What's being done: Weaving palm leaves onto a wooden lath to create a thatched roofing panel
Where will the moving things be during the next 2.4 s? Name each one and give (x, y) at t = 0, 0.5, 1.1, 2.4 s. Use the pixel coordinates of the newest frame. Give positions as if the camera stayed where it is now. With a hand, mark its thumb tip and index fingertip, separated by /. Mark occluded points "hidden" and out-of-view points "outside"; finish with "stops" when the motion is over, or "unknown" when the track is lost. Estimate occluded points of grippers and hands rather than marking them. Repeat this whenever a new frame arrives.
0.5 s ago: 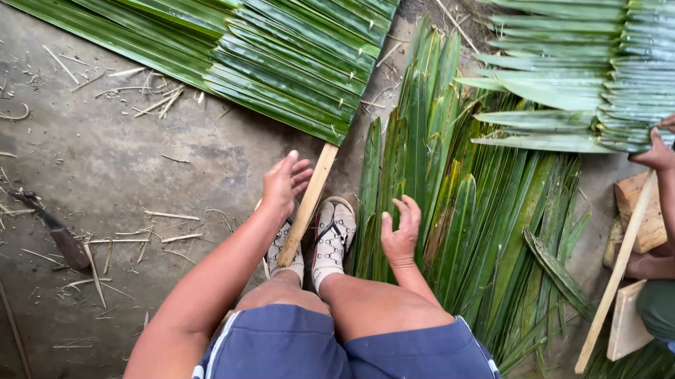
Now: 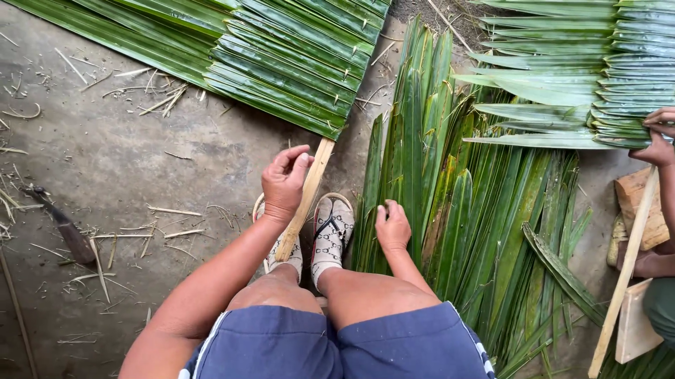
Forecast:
dark green folded palm leaf: (391, 192) (375, 203) (339, 211) (325, 199)
left hand: (303, 156)/(306, 148) (361, 204)/(345, 189) (343, 208)/(339, 195) (325, 184)/(320, 174)
right hand: (379, 208)/(385, 203) (406, 235)/(401, 229) (408, 184)/(425, 167) (423, 193)/(432, 179)

